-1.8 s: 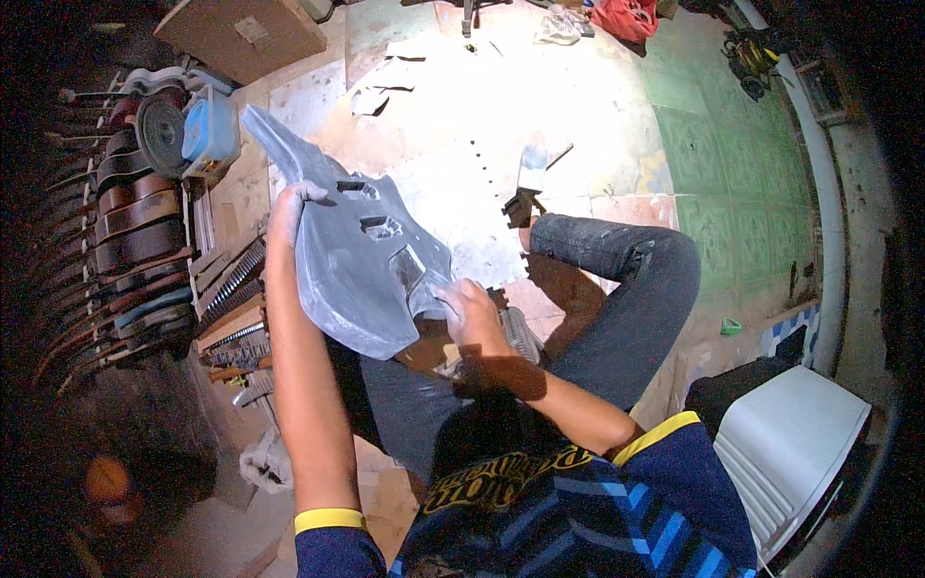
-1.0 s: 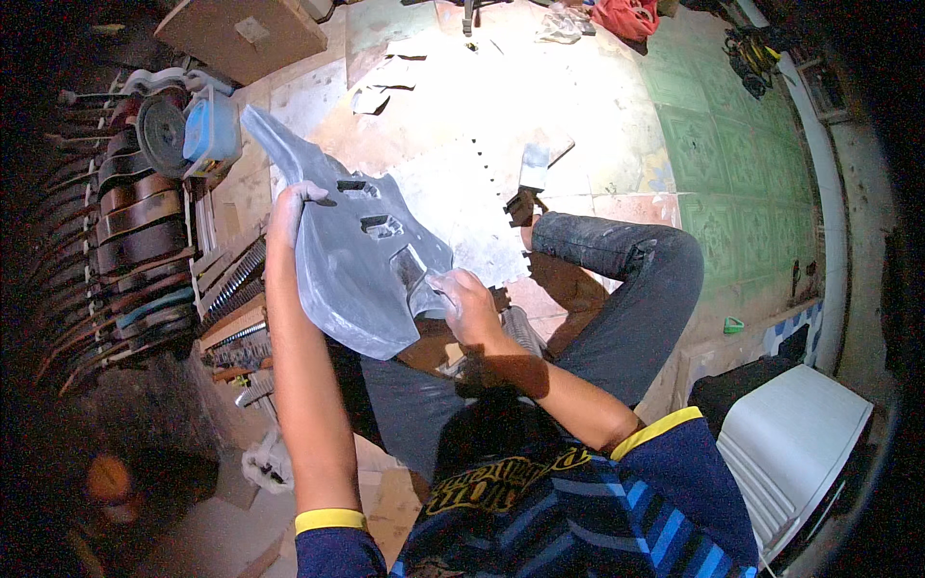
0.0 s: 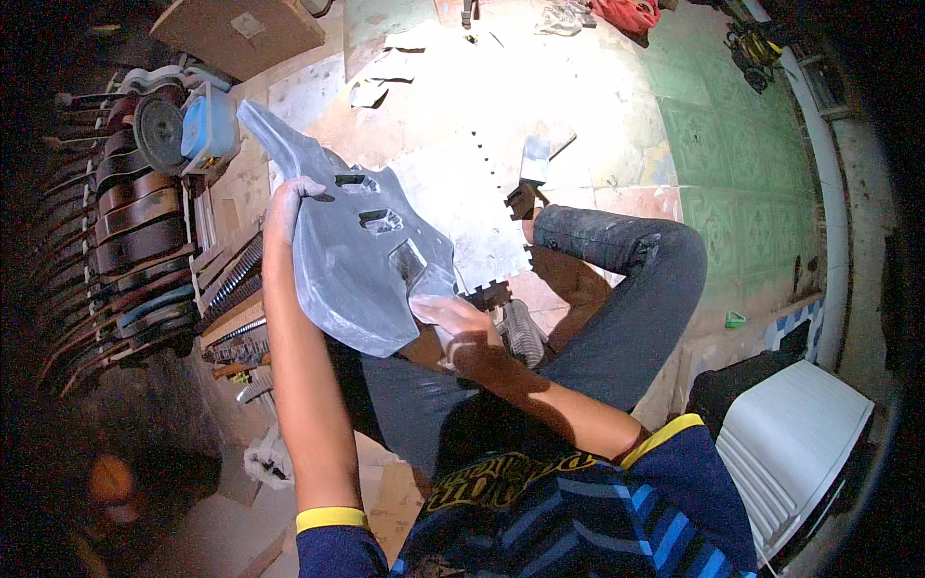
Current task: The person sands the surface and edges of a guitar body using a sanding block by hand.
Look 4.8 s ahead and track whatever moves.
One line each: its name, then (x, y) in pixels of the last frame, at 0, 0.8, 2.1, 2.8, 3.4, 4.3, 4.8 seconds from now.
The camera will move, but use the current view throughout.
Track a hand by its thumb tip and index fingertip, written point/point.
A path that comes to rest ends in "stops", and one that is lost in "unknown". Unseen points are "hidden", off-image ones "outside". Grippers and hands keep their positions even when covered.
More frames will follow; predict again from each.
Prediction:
grey primed guitar body: (360, 241) (362, 238) (363, 237) (364, 237) (363, 239) (360, 273) (375, 268)
folded piece of sandpaper: (422, 308) (431, 302) (487, 299) (440, 272) (512, 257) (497, 253) (474, 252)
left hand: (317, 190)/(324, 180) (318, 183)/(328, 184) (319, 175)/(327, 179) (324, 175)/(330, 179) (328, 212)/(332, 200) (348, 318)/(324, 296) (381, 318)/(350, 298)
right hand: (447, 320)/(429, 302) (449, 328)/(435, 303) (498, 309)/(479, 291) (469, 282)/(459, 266) (508, 255)/(504, 251) (486, 254)/(485, 251) (475, 258)/(475, 257)

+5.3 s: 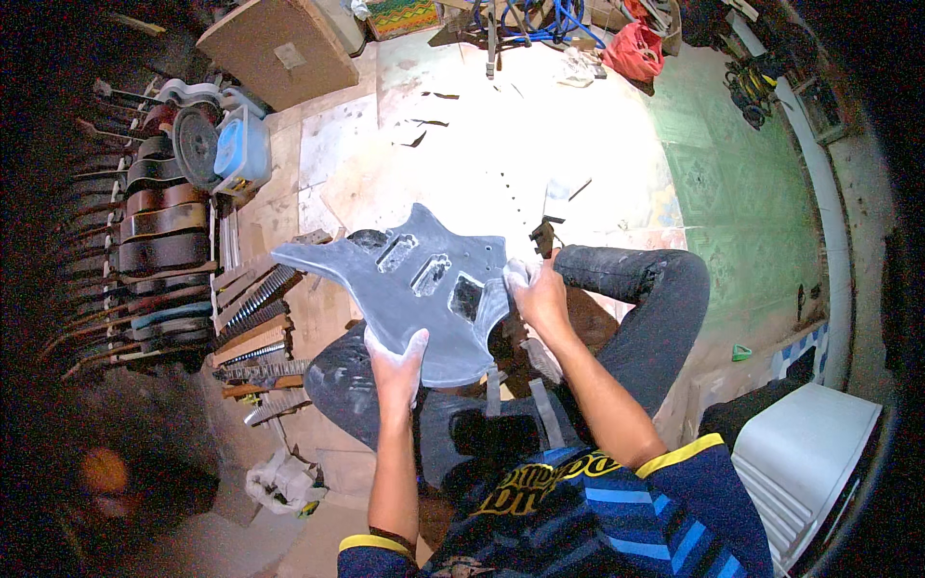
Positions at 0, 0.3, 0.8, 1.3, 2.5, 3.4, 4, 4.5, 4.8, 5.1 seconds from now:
grey primed guitar body: (419, 290) (421, 289) (420, 289) (420, 287) (425, 260) (453, 233) (444, 236) (446, 227) (447, 224) (440, 220)
folded piece of sandpaper: (517, 272) (486, 289) (493, 293) (501, 293) (529, 270) (494, 217) (492, 225) (490, 217) (485, 210) (487, 207)
grey rectangular sanding block: (555, 199) (555, 199) (555, 199) (555, 199) (555, 199) (555, 199) (555, 199) (575, 205) (583, 219) (526, 217)
left hand: (426, 333)/(387, 313) (427, 333)/(387, 313) (423, 332)/(383, 313) (419, 327)/(378, 310) (409, 265)/(385, 232) (489, 212)/(481, 198) (478, 231)/(480, 210) (486, 233)/(485, 202) (489, 226)/(488, 193) (492, 226)/(492, 188)
right hand: (498, 281)/(503, 283) (487, 292)/(493, 294) (493, 293)/(500, 299) (499, 305)/(499, 304) (525, 270)/(517, 266) (493, 236)/(496, 212) (507, 205)/(494, 200) (569, 215)/(561, 213) (601, 210)/(560, 202) (518, 237)/(546, 187)

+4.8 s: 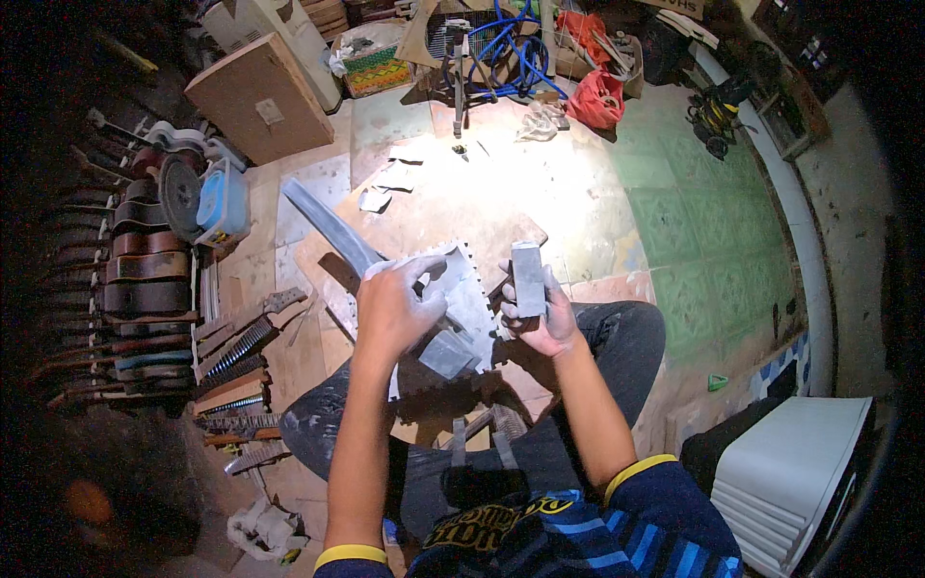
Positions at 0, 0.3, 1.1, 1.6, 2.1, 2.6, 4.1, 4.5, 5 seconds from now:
grey primed guitar body: (397, 293) (392, 290) (389, 285) (389, 283) (389, 283) (392, 285) (386, 327) stops
folded piece of sandpaper: (432, 279) (434, 277) (428, 265) (463, 270) (469, 282) (468, 278) (471, 352) stops
grey rectangular sanding block: (528, 279) (471, 283) (465, 273) (469, 273) (473, 295) (472, 296) (477, 358) stops
left hand: (436, 294)/(435, 263) (438, 294)/(438, 258) (436, 273)/(427, 230) (451, 274)/(425, 227) (458, 279)/(437, 263) (452, 269)/(430, 268) (346, 263)/(307, 227) (350, 260)/(305, 223) (353, 255)/(307, 221)
right hand: (544, 270)/(506, 265) (465, 301)/(487, 254) (456, 285)/(485, 241) (475, 286)/(479, 245) (498, 301)/(466, 251) (482, 267)/(456, 249) (482, 370)/(477, 347) (480, 372)/(477, 349) (475, 365)/(473, 341)

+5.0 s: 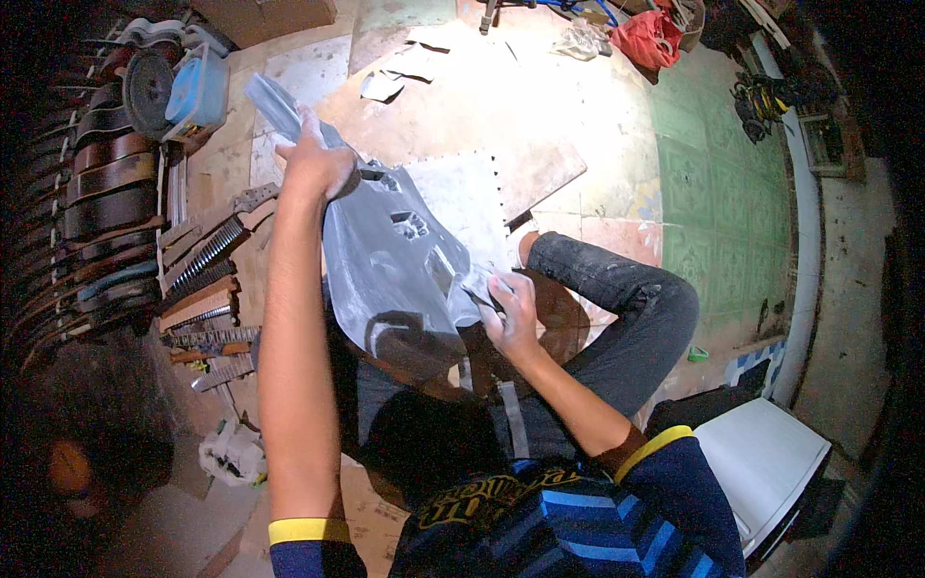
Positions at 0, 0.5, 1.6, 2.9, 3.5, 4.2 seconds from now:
left hand: (349, 154)/(292, 108) (347, 149)/(296, 102) (351, 149)/(294, 106) (355, 144)/(303, 101) (349, 149)/(301, 107) (357, 139)/(311, 98)
right hand: (484, 303)/(490, 279) (485, 302)/(490, 278) (496, 283)/(506, 261) (487, 307)/(490, 289) (483, 310)/(492, 291) (491, 311)/(492, 293)

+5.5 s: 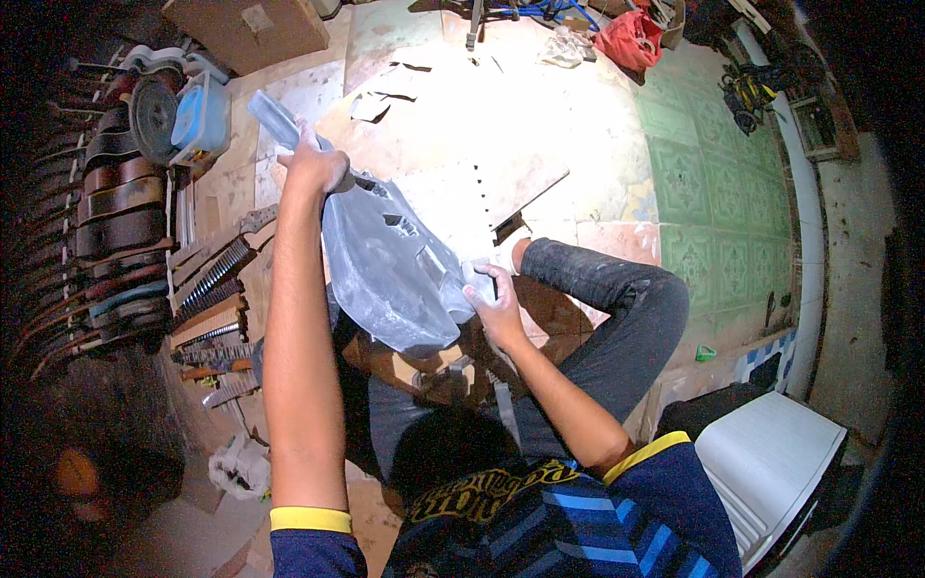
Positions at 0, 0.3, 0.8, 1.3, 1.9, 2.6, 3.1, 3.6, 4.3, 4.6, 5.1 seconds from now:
grey primed guitar body: (384, 247) (384, 250) (383, 246) (378, 249) (374, 255) (355, 263) (358, 260) (359, 259) (360, 257) (365, 257) (368, 258)
folded piece of sandpaper: (478, 277) (479, 281) (483, 278) (480, 280) (499, 263) (481, 242) (478, 248) (481, 245) (472, 220) (505, 237) (491, 283)
grey rectangular sanding block: (484, 285) (485, 288) (487, 286) (484, 287) (501, 266) (483, 247) (478, 260) (483, 253) (467, 224) (491, 236) (485, 227)
left hand: (339, 159)/(292, 119) (339, 159)/(293, 124) (340, 158)/(293, 120) (335, 160)/(289, 122) (332, 167)/(287, 125) (309, 182)/(273, 147) (316, 176)/(273, 135) unknown
right hand: (466, 290)/(477, 270) (470, 295)/(478, 278) (469, 293)/(477, 278) (466, 295)/(474, 279) (485, 266)/(502, 255) (489, 251)/(501, 234) (464, 284)/(499, 252) (483, 263)/(494, 240) (461, 221)/(463, 223) (518, 216)/(497, 212) (483, 288)/(484, 277)

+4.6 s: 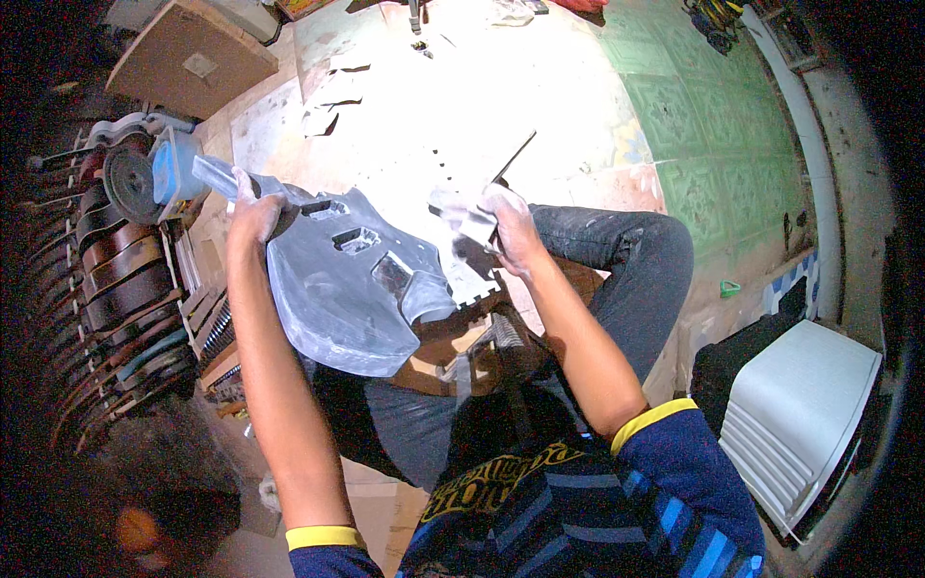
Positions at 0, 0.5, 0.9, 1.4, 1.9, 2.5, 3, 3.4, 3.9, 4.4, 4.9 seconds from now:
folded piece of sandpaper: (474, 218) (477, 266) (467, 276) (449, 281) (455, 284) (443, 279) (443, 280) (458, 288) (459, 286) stops
right hand: (482, 193)/(461, 194) (469, 273)/(469, 261) (462, 280)/(465, 279) (438, 286)/(446, 277) (444, 287)/(452, 279) (433, 283)/(442, 275) (430, 286)/(441, 275) (438, 288)/(450, 276) (447, 288)/(459, 281) (447, 284)/(452, 282) (447, 286)/(450, 286)

